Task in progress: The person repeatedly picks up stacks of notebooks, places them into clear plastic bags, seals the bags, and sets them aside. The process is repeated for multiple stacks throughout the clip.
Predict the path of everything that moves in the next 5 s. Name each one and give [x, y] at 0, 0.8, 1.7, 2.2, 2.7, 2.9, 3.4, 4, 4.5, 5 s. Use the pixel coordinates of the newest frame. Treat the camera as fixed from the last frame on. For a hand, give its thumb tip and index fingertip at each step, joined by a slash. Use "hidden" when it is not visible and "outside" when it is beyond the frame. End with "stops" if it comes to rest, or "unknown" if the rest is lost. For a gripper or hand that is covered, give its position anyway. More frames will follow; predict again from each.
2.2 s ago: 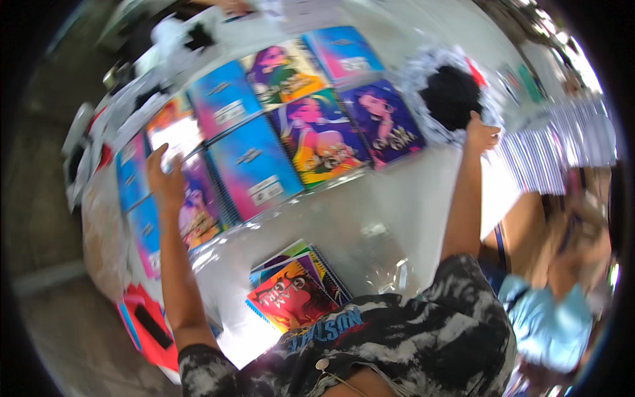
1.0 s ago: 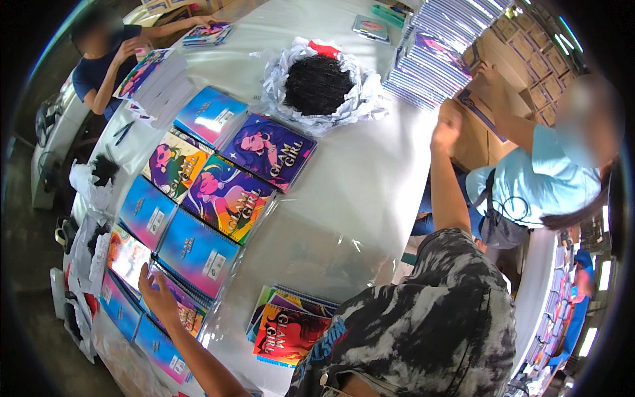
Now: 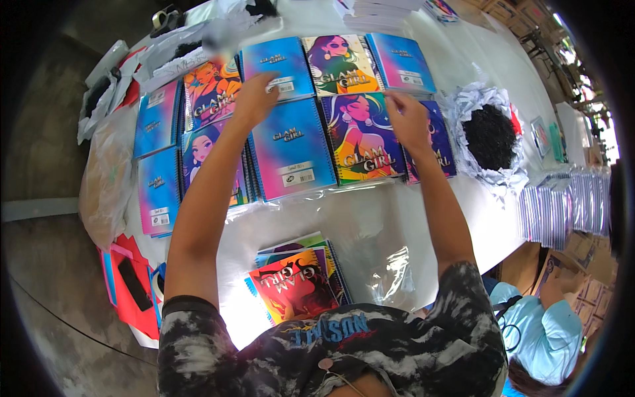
stack of spiral notebooks: [298, 283] [298, 283] [298, 283] [298, 283] [298, 283] [298, 283] [298, 283] [289, 257] [319, 277] [318, 270]
orange illustrated notebook: [211, 91] [200, 123] hidden hidden hidden hidden hidden hidden hidden hidden
yellow and green illustrated notebook: [341, 65] [341, 65] [341, 65] [341, 65] [341, 65] [341, 65] [341, 65] [263, 200] hidden hidden
blue and pink spiral notebook: [278, 69] [278, 69] [278, 69] [269, 79] [269, 321] [266, 314] [249, 249] [235, 253] hidden hidden
blue and pink spiral notebook: [401, 63] [401, 63] [401, 63] [393, 70] [489, 144] [451, 169] [291, 243] [298, 258] [319, 286] [318, 279]
left hand: [278, 86]/[277, 74] [157, 77]/[151, 81] [185, 146]/[175, 140] [276, 91]/[266, 86] [276, 369]/[276, 364] [172, 319]/[182, 304] [245, 263]/[225, 256] [272, 265]/[245, 236] [310, 296]/[249, 256] [302, 284]/[269, 283]
right hand: [391, 101]/[387, 91] [382, 64]/[376, 51] [327, 262]/[301, 267] [403, 85]/[429, 88] [545, 147]/[555, 143] [531, 165]/[538, 154] [331, 247]/[347, 221] [316, 270]/[325, 214] [344, 300]/[357, 233] [376, 288]/[354, 225]

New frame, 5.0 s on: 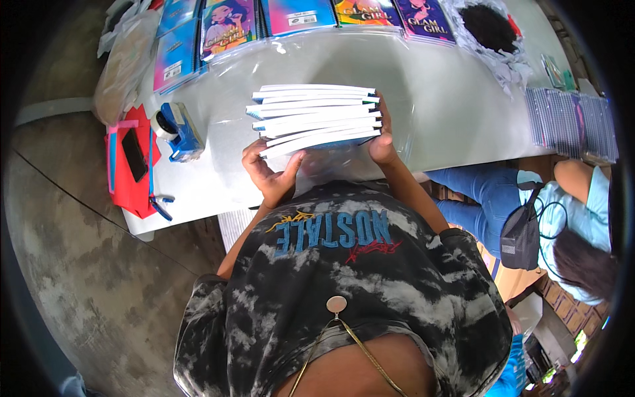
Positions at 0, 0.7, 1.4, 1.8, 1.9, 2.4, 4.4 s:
stack of spiral notebooks: [317, 121] [304, 103] [314, 102] [354, 88] [317, 92] [320, 97] [320, 103]
blue and pink spiral notebook: [320, 145] [180, 3] outside [263, 95] [297, 161] [298, 157] [326, 129]
left hand: [303, 154]/[263, 146] [146, 18]/[161, 18] outside [147, 70]/[148, 47] [281, 137]/[307, 129] [270, 163]/[248, 148] [308, 155]/[290, 129]
right hand: [387, 143]/[363, 88] [336, 119]/[353, 83] [346, 117]/[361, 84] [346, 105]/[358, 78] [347, 111]/[356, 82] [356, 117]/[368, 87] [338, 141]/[344, 114]

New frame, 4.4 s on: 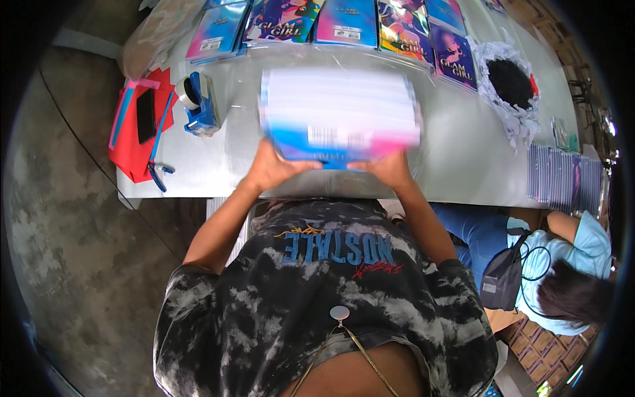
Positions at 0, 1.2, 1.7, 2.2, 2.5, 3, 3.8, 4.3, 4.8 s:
stack of spiral notebooks: [339, 117] [320, 106] [320, 106] [320, 106] [320, 106] [320, 106] [327, 113] stops
clear plastic wrap: [327, 174] [334, 118] [326, 122] [322, 120] [320, 118] [324, 118] [339, 116] [340, 120] [337, 115]
blue and pink spiral notebook: [339, 144] [319, 106] [319, 106] [319, 106] [319, 106] [319, 106] [327, 112] stops
left hand: [319, 164]/[306, 135] [255, 95]/[242, 92] [235, 103]/[230, 108] [232, 95]/[230, 102] [231, 98]/[226, 100] [266, 133]/[260, 140] [341, 139]/[337, 98] [334, 163]/[331, 133] [250, 18]/[244, 20]
right hand: [351, 157]/[363, 132] [407, 110]/[414, 113] [411, 123]/[412, 123] [404, 117]/[406, 119] [397, 119]/[402, 114] [401, 114]/[399, 106] [338, 118]/[338, 121] [337, 126]/[341, 131] [335, 127]/[332, 130]

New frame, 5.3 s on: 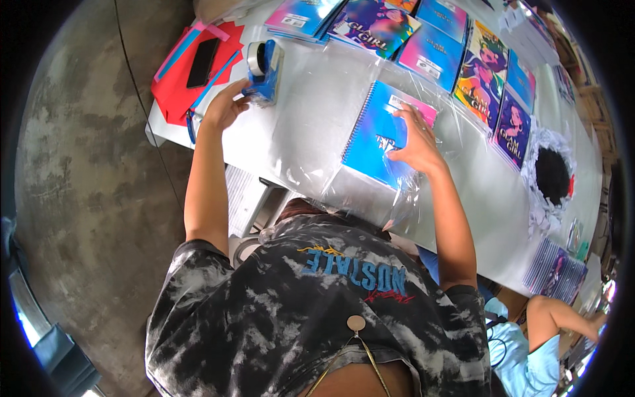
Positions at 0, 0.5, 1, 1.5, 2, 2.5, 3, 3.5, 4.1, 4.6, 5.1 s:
stack of spiral notebooks: [389, 136] [382, 134] [385, 137] [385, 137] [387, 132] [417, 106] [428, 110] [418, 114] [422, 123] [410, 121] [404, 124]
clear plastic wrap: [387, 144] [381, 143] [383, 142] [380, 148] [381, 138] [407, 109] [415, 113] [411, 116] [415, 119] [404, 116] [401, 120]
left hand: [238, 84]/[249, 89] [386, 120]/[372, 108] [356, 106]/[343, 96] [325, 206]/[330, 207] [365, 106]/[355, 104] [380, 81]/[380, 58] [375, 62]/[390, 51] [377, 103]/[366, 63] [421, 123]/[412, 74] [393, 133]/[415, 120] [248, 76]/[251, 85]
right hand: [390, 155]/[397, 115] [382, 152]/[401, 97] [427, 218]/[443, 194] [382, 232]/[386, 215] [408, 137]/[426, 128] [423, 125]/[450, 103] [467, 118]/[465, 111] [442, 122]/[471, 111] [409, 141]/[416, 111] [414, 134]/[427, 127] [414, 136]/[411, 133]

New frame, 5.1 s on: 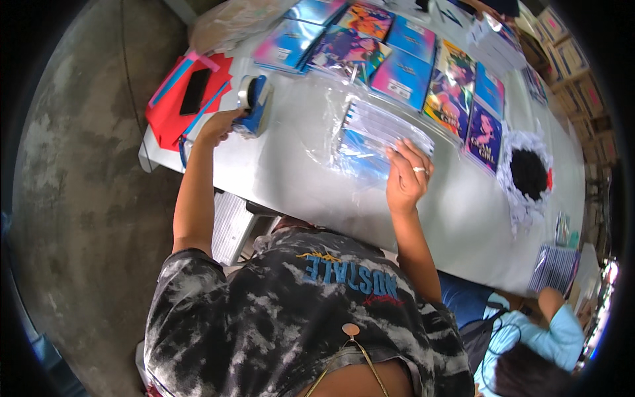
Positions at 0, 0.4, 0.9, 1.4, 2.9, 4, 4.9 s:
left hand: [240, 109]/[242, 118] [231, 108]/[237, 112] [356, 168]/[346, 183] [349, 150]/[349, 118] [371, 107]/[383, 69] [385, 107]/[390, 95] [255, 120]/[245, 109]
right hand: [392, 155]/[388, 152] [391, 153]/[388, 152] [370, 153]/[380, 119] [415, 180]/[449, 140] [372, 174]/[375, 155] [371, 169]/[374, 146] [382, 168]/[380, 172]

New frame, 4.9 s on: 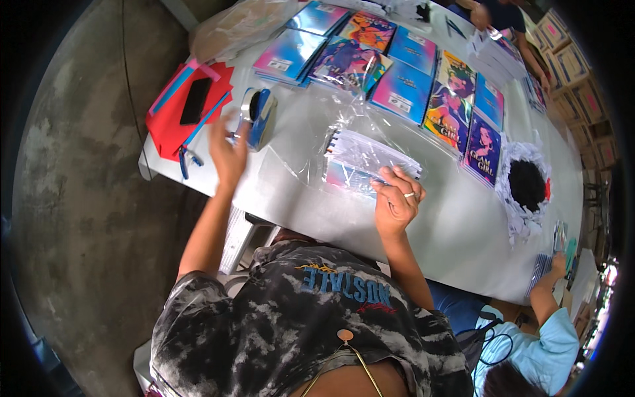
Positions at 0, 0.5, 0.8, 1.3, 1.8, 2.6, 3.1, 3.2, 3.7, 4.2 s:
stack of spiral notebooks: [369, 167] [367, 166] [371, 162] [378, 162] [488, 220] [491, 244] stops
clear plastic wrap: [369, 164] [365, 164] [369, 162] [378, 162] [488, 220] [491, 244] stops
purple and green illustrated notebook: [349, 66] [349, 66] [349, 66] [349, 66] [349, 66] [349, 66] [349, 66] [347, 67] [322, 32] [343, 168]
dark purple illustrated notebook: [483, 149] [483, 149] [483, 149] [483, 149] [483, 149] [483, 149] [483, 149] [478, 147] [493, 141] [374, 189]
left hand: [254, 136]/[245, 124] [218, 150]/[225, 150] [292, 137]/[305, 152] [319, 187]/[307, 193] [344, 188]/[345, 161] [345, 225]/[356, 192] [324, 135]/[318, 112] [335, 94]/[327, 72] [310, 32]/[301, 29] [315, 137]/[303, 122]
right hand: [377, 182]/[375, 186] [374, 179]/[374, 184] [376, 179]/[374, 181] [363, 171]/[376, 125] [487, 245]/[514, 218] [393, 201]/[410, 183] [429, 177]/[442, 170] [458, 158]/[469, 156] [482, 155]/[487, 155] [421, 160]/[432, 149]

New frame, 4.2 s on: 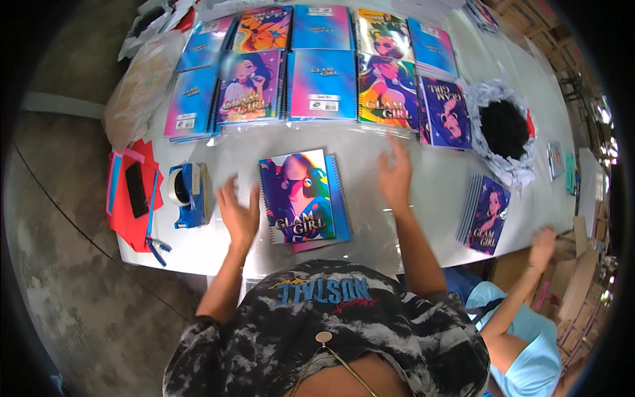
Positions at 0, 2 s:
lilac illustrated notebook: [248, 87] [294, 212]
left hand: [255, 179]/[236, 169] [308, 168]/[317, 149]
right hand: [379, 150]/[388, 131] [355, 54]/[357, 43]

